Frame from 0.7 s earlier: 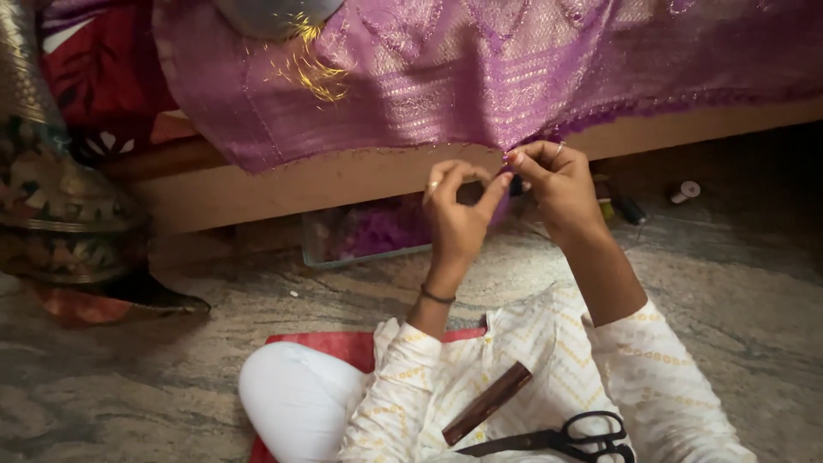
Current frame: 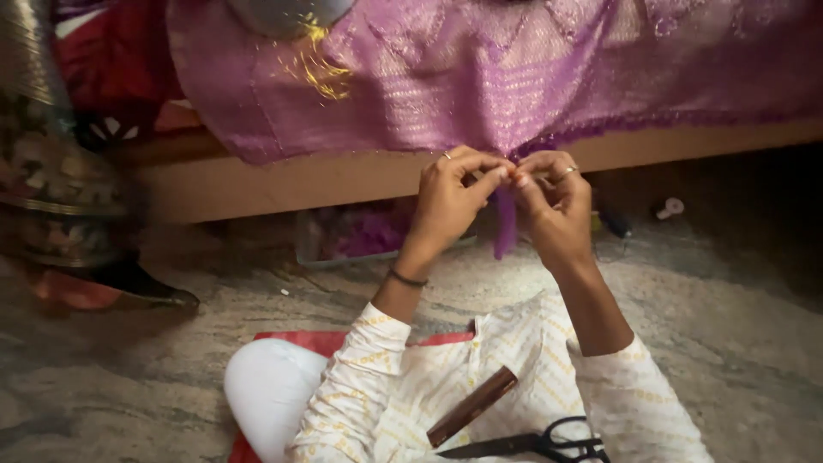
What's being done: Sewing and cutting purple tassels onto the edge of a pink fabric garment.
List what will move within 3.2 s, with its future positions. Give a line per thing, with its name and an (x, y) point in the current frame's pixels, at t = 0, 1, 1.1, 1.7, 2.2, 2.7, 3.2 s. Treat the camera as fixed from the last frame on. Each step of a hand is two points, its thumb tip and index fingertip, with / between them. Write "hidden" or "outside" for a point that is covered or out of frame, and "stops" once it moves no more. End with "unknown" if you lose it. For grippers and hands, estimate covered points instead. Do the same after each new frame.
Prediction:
purple thread tassel: (505, 213) (500, 203) (499, 196) (503, 218) (508, 206) stops
left hand: (502, 169)/(505, 164) (488, 166)/(483, 168) (488, 168)/(482, 169) (504, 168)/(502, 160) (502, 166)/(495, 162) (501, 165)/(502, 166) (499, 157)/(527, 169)
right hand: (518, 174)/(519, 174) (517, 174)/(517, 173) (514, 176)/(514, 177) (516, 163)/(525, 148) (512, 167)/(513, 159) (518, 171)/(521, 166) (550, 158)/(547, 148)

